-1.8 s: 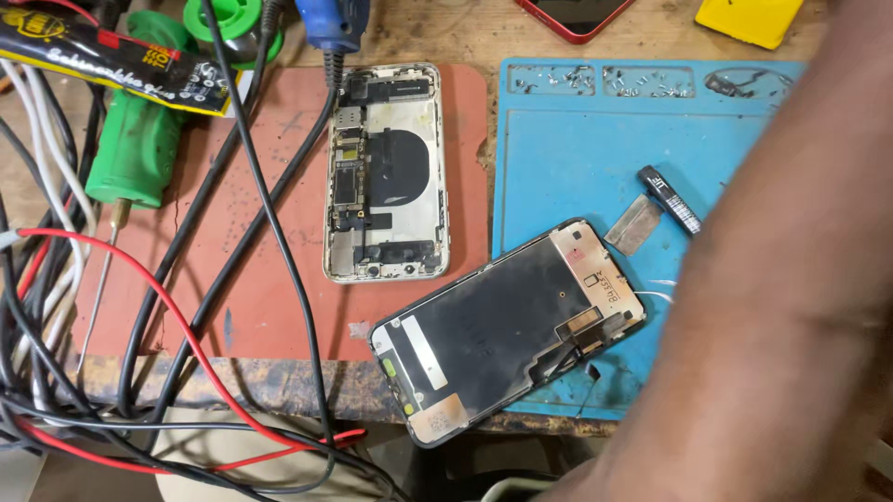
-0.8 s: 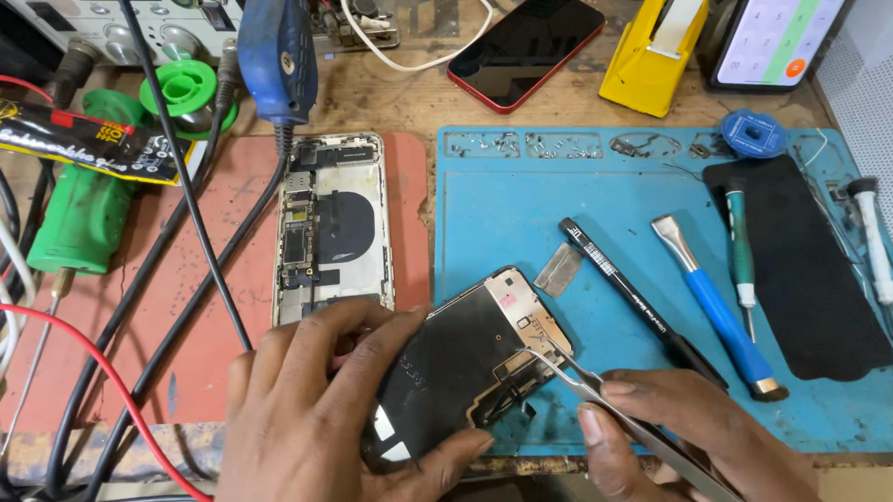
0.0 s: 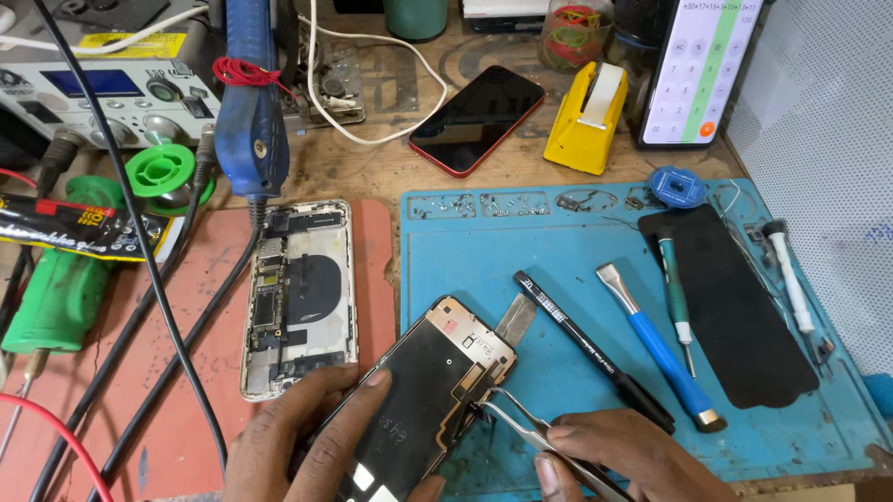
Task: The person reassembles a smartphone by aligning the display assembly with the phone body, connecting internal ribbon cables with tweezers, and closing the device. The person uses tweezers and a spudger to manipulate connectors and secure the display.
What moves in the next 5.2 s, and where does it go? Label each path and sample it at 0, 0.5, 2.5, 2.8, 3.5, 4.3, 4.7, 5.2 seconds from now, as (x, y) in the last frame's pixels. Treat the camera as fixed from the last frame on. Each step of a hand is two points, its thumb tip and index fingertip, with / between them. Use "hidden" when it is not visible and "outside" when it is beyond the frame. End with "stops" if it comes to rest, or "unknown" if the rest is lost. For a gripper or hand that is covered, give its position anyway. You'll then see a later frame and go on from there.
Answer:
phone display assembly: (416, 402) (413, 404) hidden (330, 397) (384, 315) (385, 308) (371, 309) (405, 307)
curved metal tweezers: (572, 460) (581, 464) outside (663, 479) (656, 339) (618, 428) (462, 477) (530, 462)
right hand: (550, 454)/(570, 420) (546, 441)/(561, 419) (543, 474)/(581, 461) (636, 446)/(606, 401) (582, 330)/(591, 285) (612, 442)/(616, 380) (471, 500)/(489, 482) (488, 453)/(506, 408)

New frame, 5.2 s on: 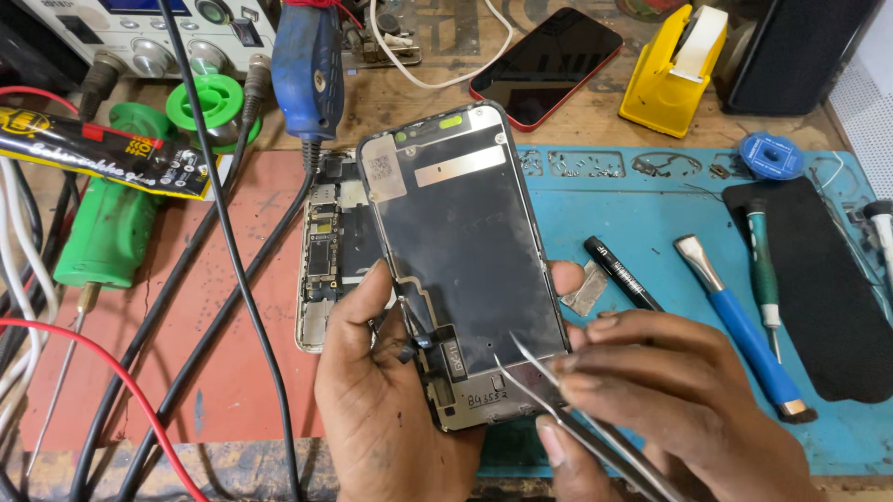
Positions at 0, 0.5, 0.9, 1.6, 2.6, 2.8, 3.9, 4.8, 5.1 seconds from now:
phone display assembly: (465, 265) (491, 270) (498, 260) (496, 263) (492, 259) (488, 264) (464, 257) (262, 250) (251, 243)
curved metal tweezers: (593, 435) (574, 437) (602, 432) (604, 436) (612, 435) (606, 436) (631, 447) (601, 434) (605, 434)
left hand: (374, 274)/(484, 240) (394, 275)/(469, 257) (394, 268)/(462, 246) (397, 268)/(466, 246) (395, 264)/(461, 244) (387, 267)/(455, 246) (347, 293)/(413, 267) (183, 286)/(307, 192) (165, 281)/(261, 189)
right hand: (542, 422)/(573, 378) (512, 416)/(519, 378) (555, 454)/(553, 413) (552, 450)/(555, 407) (537, 446)/(546, 393) (523, 446)/(536, 399) (545, 429)/(560, 374) (523, 414)/(570, 376) (528, 415)/(558, 367)

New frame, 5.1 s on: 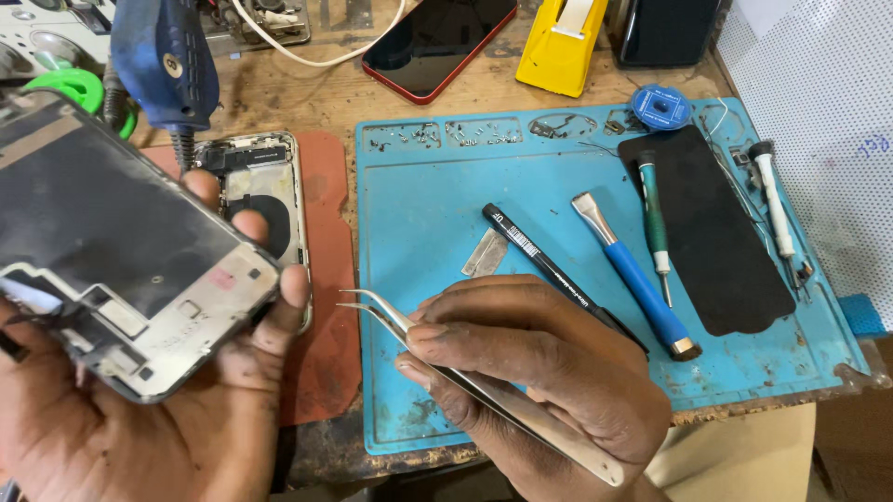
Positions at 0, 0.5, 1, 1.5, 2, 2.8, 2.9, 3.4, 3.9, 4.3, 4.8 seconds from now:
phone display assembly: (105, 240) (312, 224) (345, 221) (349, 224) (356, 224) (361, 224) (363, 225) (364, 224) (367, 224) stops
curved metal tweezers: (481, 386) (518, 365) (483, 338) (461, 341) (472, 331) (469, 326) (471, 329) (470, 334) (472, 325) stops
left hand: outside/(119, 182) (192, 271)/(315, 199) (220, 262)/(342, 209) (237, 264)/(344, 217) (244, 260)/(348, 217) (250, 263)/(345, 233) (250, 258)/(347, 232) (252, 259)/(342, 230) (252, 261)/(346, 233) stops
right hand: (414, 379)/(427, 327) (422, 358)/(440, 326) (385, 347)/(423, 317) (377, 345)/(416, 308) (384, 345)/(424, 311) (387, 347)/(419, 313) (386, 350)/(418, 315) (392, 340)/(425, 306) stops

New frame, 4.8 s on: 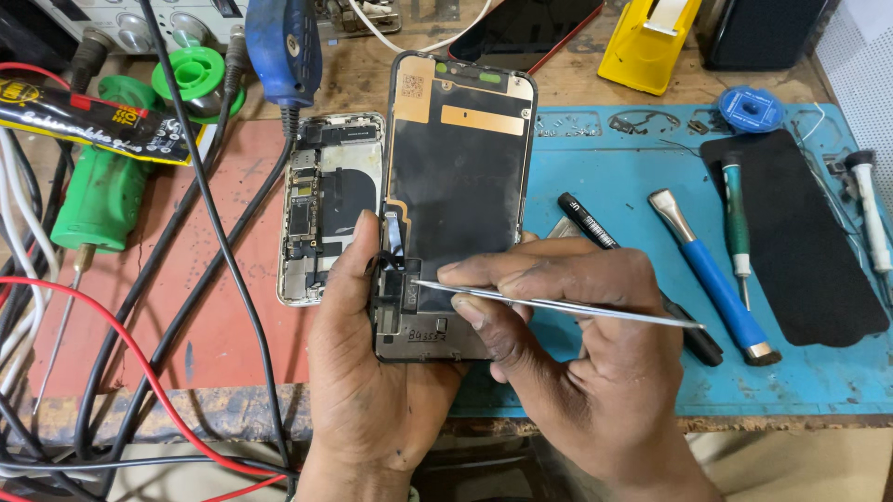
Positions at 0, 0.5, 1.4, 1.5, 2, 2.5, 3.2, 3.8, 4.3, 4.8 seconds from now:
phone display assembly: (453, 206) (456, 207) (458, 207) (464, 207) (472, 208) stops
curved metal tweezers: (558, 305) (557, 318) (568, 329) (575, 323) (588, 329) (573, 325) stops
left hand: (348, 233)/(431, 215) (349, 233)/(429, 215) (358, 235)/(429, 223) (359, 237)/(430, 224) (367, 235)/(432, 225) stops
right hand: (469, 317)/(517, 283) (469, 321)/(515, 286) (475, 333)/(528, 295) (476, 330)/(531, 295) (473, 326)/(537, 287) (478, 322)/(537, 288) (474, 322)/(536, 283) (474, 322)/(534, 289) (471, 321)/(534, 281) (470, 338)/(531, 297)

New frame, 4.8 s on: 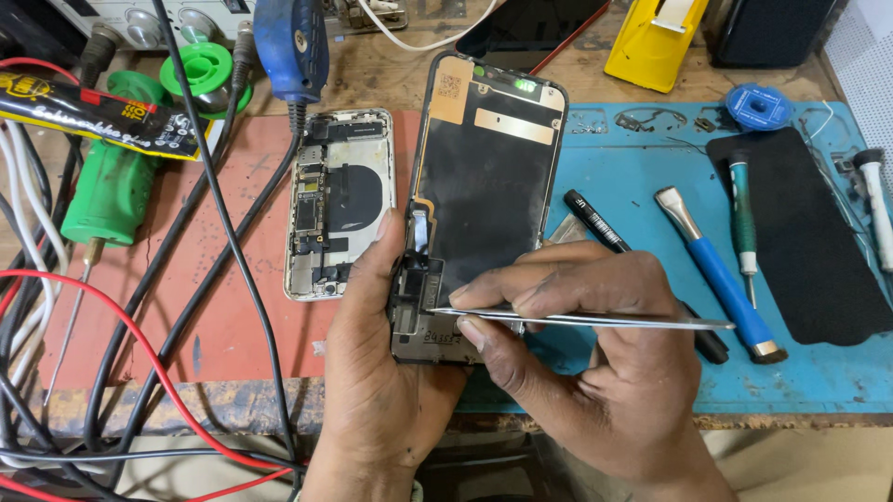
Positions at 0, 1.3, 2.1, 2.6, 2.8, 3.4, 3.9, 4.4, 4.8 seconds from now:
curved metal tweezers: (582, 319) (598, 329) (588, 329) (591, 327) (587, 326) (581, 328) (583, 319) (586, 319) (581, 326)
right hand: (475, 334)/(537, 293) (496, 323)/(554, 290) (483, 326)/(545, 292) (482, 323)/(543, 292) (479, 319)/(539, 284) (483, 326)/(531, 295) (479, 319)/(532, 289) (481, 321)/(535, 291) (484, 328)/(535, 297)

